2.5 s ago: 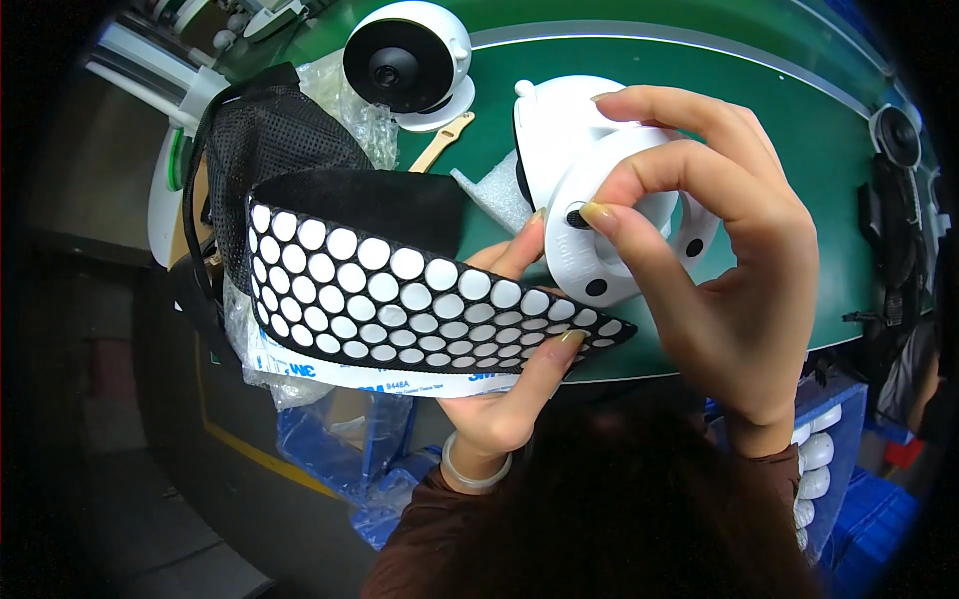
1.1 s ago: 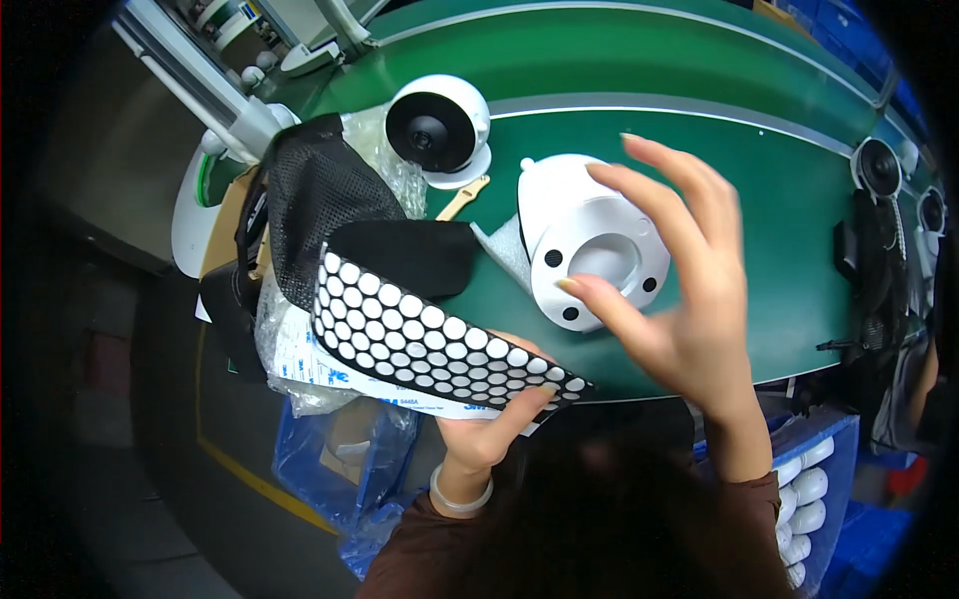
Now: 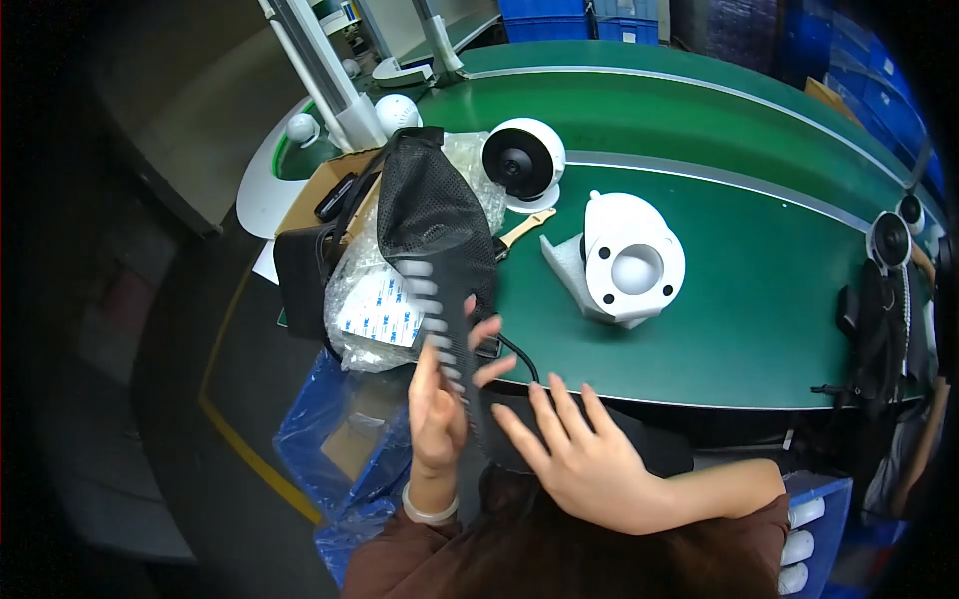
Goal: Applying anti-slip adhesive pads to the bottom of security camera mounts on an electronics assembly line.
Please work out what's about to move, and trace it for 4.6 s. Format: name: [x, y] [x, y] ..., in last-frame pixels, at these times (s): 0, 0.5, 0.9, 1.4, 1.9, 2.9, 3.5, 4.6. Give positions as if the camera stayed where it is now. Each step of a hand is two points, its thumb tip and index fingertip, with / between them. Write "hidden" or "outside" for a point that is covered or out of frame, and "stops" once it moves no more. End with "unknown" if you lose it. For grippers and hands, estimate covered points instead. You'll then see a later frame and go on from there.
black adhesive pad sheet: [465, 374] [697, 384] [698, 408] [753, 392] [808, 385] [748, 384] [728, 374] [736, 375]
left hand: [450, 396]/[456, 303] [703, 377]/[706, 325] [717, 417]/[711, 363] [759, 435]/[774, 368] [780, 326]/[803, 250] [714, 349]/[739, 330] [706, 384]/[718, 339] [701, 361]/[732, 332]
right hand: [543, 452]/[512, 405] [684, 469]/[681, 415] [680, 498]/[683, 460] [772, 403]/[795, 359] [858, 360]/[881, 320] [801, 385]/[808, 356] [770, 401]/[786, 348] [767, 379]/[780, 359]

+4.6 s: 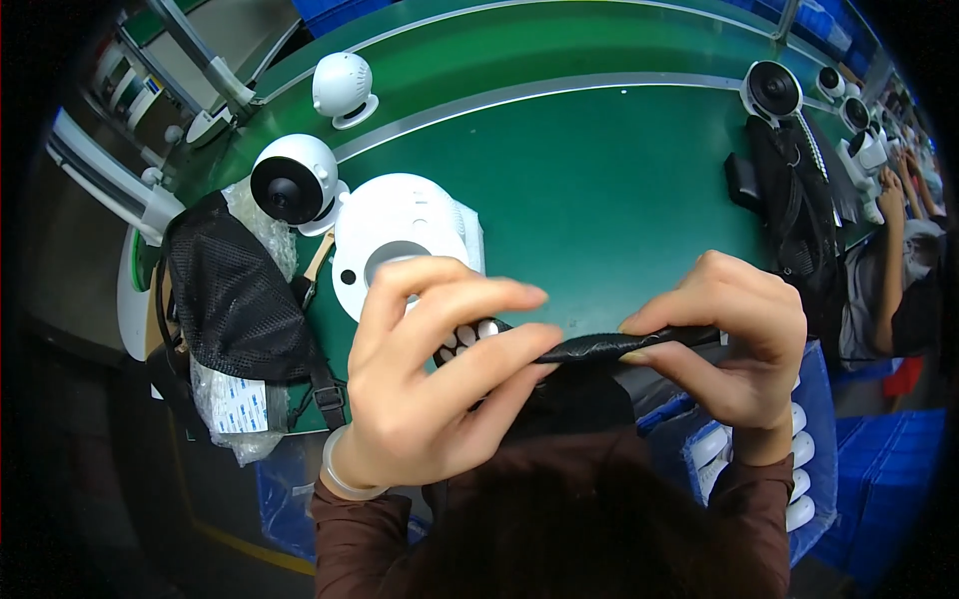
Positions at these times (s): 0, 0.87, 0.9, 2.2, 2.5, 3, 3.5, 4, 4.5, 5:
black adhesive pad sheet: [577, 367] [580, 388] [580, 388] [594, 377] [596, 382] [461, 451] [460, 407] [455, 376] [447, 371] [442, 368]
round black pad: hidden hidden hidden hidden [643, 369] [556, 297] [452, 235] [463, 240] [460, 237] [452, 237]
left hand: [523, 358]/[542, 316] [517, 381]/[532, 345] [518, 380]/[535, 349] [510, 395]/[548, 367] [508, 398]/[544, 373] [413, 446]/[413, 429] [437, 400]/[432, 376] [424, 375]/[421, 350] [422, 362]/[415, 342] unknown
right hand: [637, 347]/[645, 319] [635, 370]/[637, 349] [635, 369]/[637, 348] [663, 356]/[674, 349] [661, 367]/[670, 365] [584, 294]/[569, 291] [474, 246]/[459, 231] [486, 271]/[465, 238] [481, 262]/[457, 239] [472, 258]/[451, 233]

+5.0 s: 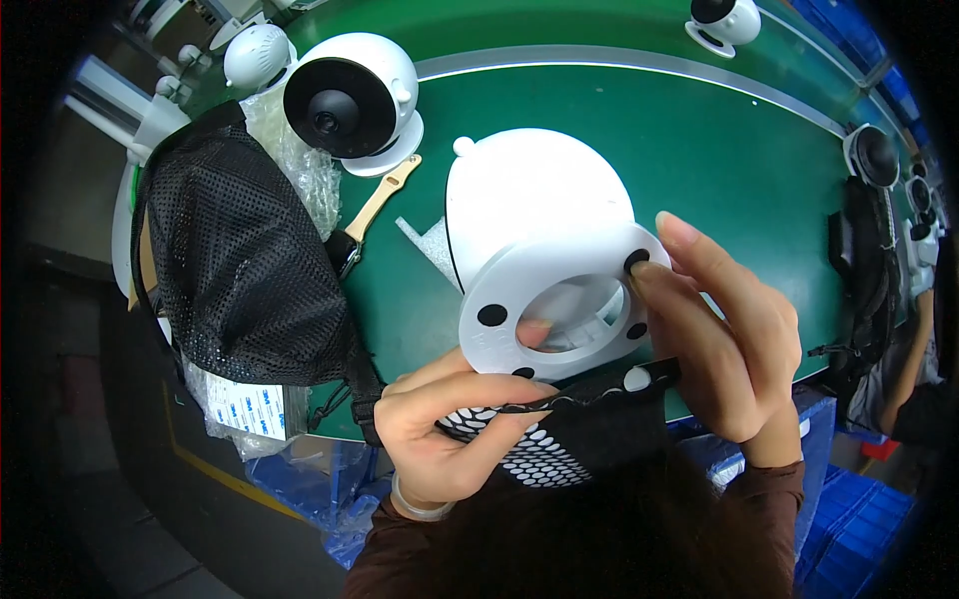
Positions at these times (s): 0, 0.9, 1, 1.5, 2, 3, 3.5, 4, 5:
black adhesive pad sheet: [568, 424] [557, 416] [557, 416] [552, 417] [554, 413] [550, 413] [553, 413] [555, 414] [551, 403]
white camera with ring base: [548, 252] [530, 242] [530, 241] [538, 242] [541, 239] [537, 240] [536, 239] [534, 244] outside
round black pad: [637, 262] [691, 238] [697, 235] [725, 222] [634, 205] [676, 237] [624, 241] [617, 241] hidden
right hand: [645, 293]/[657, 268] [639, 250]/[634, 229] [643, 252]/[634, 236] [742, 218]/[726, 181] [664, 247]/[670, 232] [688, 228]/[691, 214] [636, 235]/[646, 217] [630, 228]/[648, 213] outside

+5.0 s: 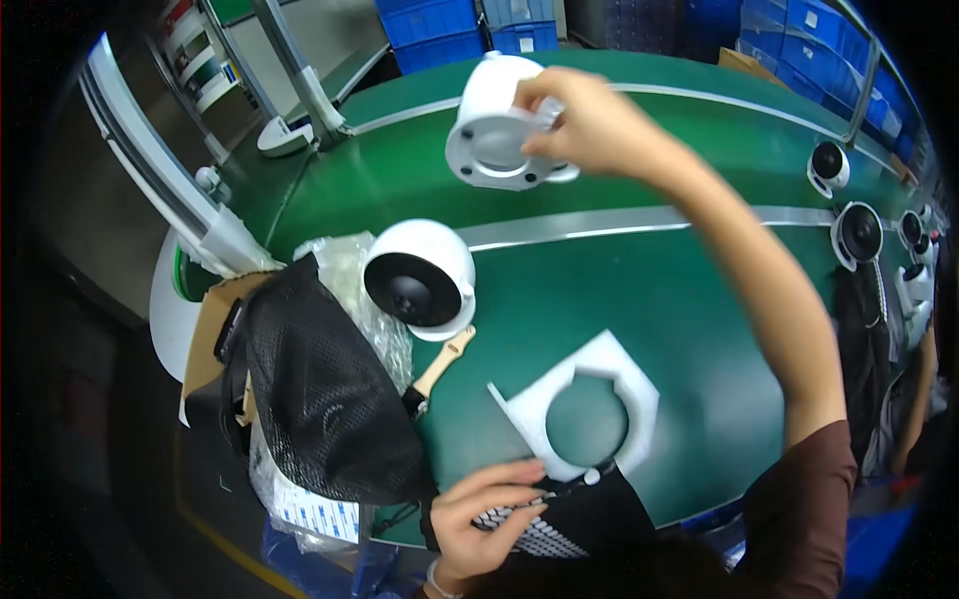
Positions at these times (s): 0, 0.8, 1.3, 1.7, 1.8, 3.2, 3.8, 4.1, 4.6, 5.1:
black adhesive pad sheet: [577, 517] [577, 519] [570, 521] [586, 526] [579, 524] [602, 542] [583, 545] [577, 550] [580, 550] [605, 560]
white camera with ring base: [503, 123] [497, 161] [538, 153] [560, 160] [561, 156] [764, 284] stops
white camera with ring base: [629, 126] [629, 126] [629, 126] [629, 126] [629, 126] [697, 323] [567, 419] [556, 423] stops
left hand: [538, 503]/[534, 492] [540, 514]/[539, 501] [538, 514]/[538, 501] [539, 520]/[539, 503] [537, 520]/[535, 505] [566, 528]/[567, 517] [564, 507]/[559, 499] [554, 512]/[554, 504] [557, 511]/[561, 501] [589, 528]/[591, 525]
right hand: [532, 143]/[526, 117] [480, 219]/[483, 212] [519, 150]/[574, 133] [548, 115]/[566, 113] [557, 114]/[574, 108] [725, 232]/[682, 248] [581, 353]/[577, 338] [641, 385]/[646, 351] [634, 484]/[633, 477] [658, 510]/[666, 493]

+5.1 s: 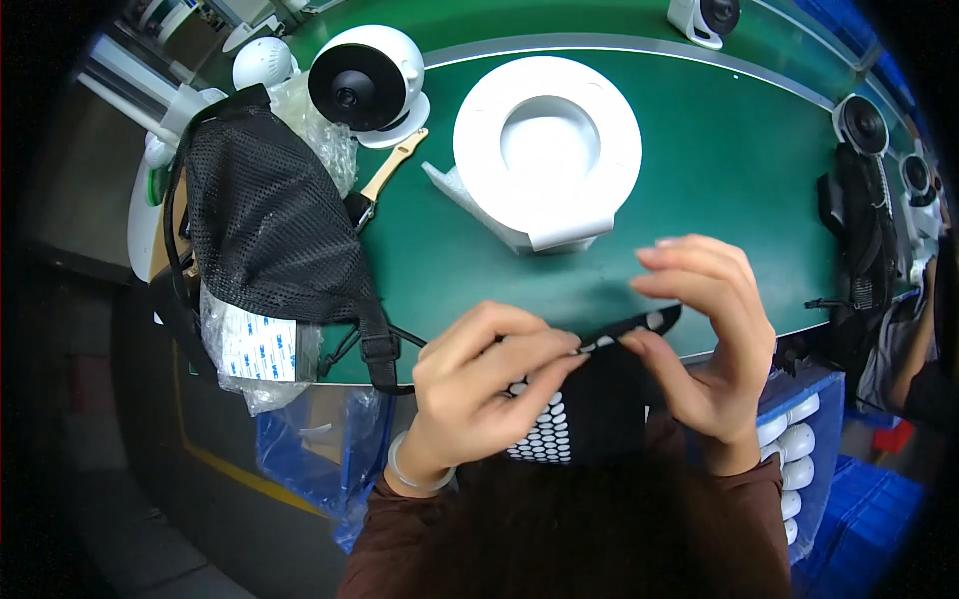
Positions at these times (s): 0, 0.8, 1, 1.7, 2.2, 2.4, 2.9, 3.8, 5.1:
black adhesive pad sheet: [584, 389] [603, 377] [598, 381] [605, 341] [597, 345] [597, 349] [582, 357] [603, 367] [589, 331]
round black pad: hidden hidden hidden [556, 221] [549, 221] [545, 221] [534, 240] stops
round black pad: hidden hidden hidden hidden hidden hidden hidden [593, 325] [650, 177]
left hand: [562, 349]/[562, 333] [549, 360]/[573, 334] [545, 362]/[578, 334] [570, 281]/[573, 259] [575, 285]/[576, 262] [572, 286]/[573, 263] [520, 342]/[536, 314] [533, 354]/[561, 310] [550, 295]/[556, 271]
right hand: [651, 320]/[660, 275] [637, 384]/[630, 353] [631, 380]/[629, 355] [593, 204]/[592, 188] [576, 209]/[579, 197] [570, 204]/[578, 197] [632, 328]/[625, 302] [627, 342]/[627, 314] [660, 161]/[664, 155]

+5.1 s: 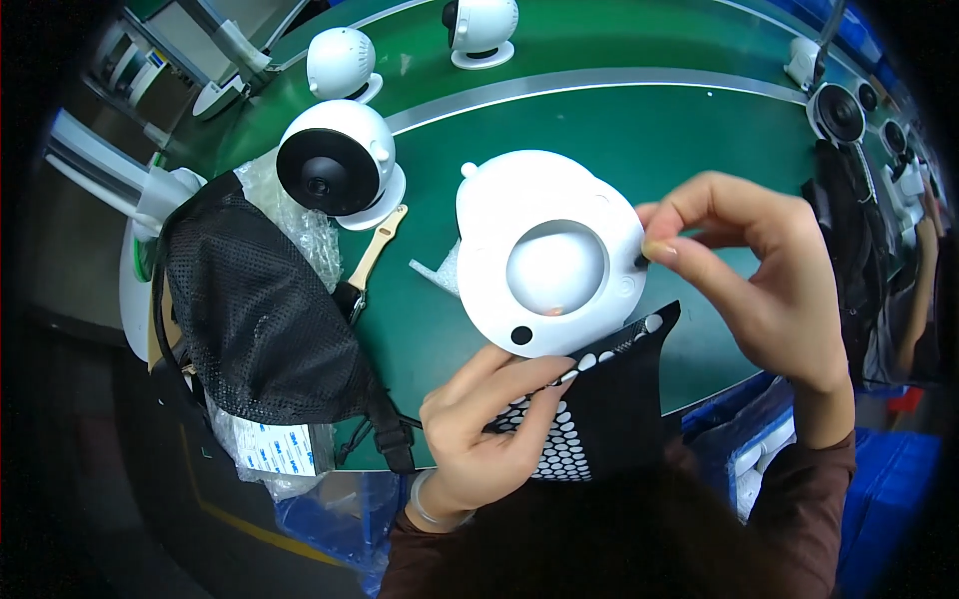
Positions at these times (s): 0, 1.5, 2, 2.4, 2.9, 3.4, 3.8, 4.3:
round black pad: [641, 261] [624, 278] stops
round black pad: hidden hidden hidden [705, 215] [607, 159] [609, 197] [604, 201] [608, 205]
right hand: [651, 246]/[655, 236] [657, 357]/[651, 332] [653, 325]/[647, 314] [719, 207]/[705, 190] [634, 155]/[634, 139] [621, 186]/[635, 185] [615, 190]/[627, 189] [617, 176]/[620, 164]

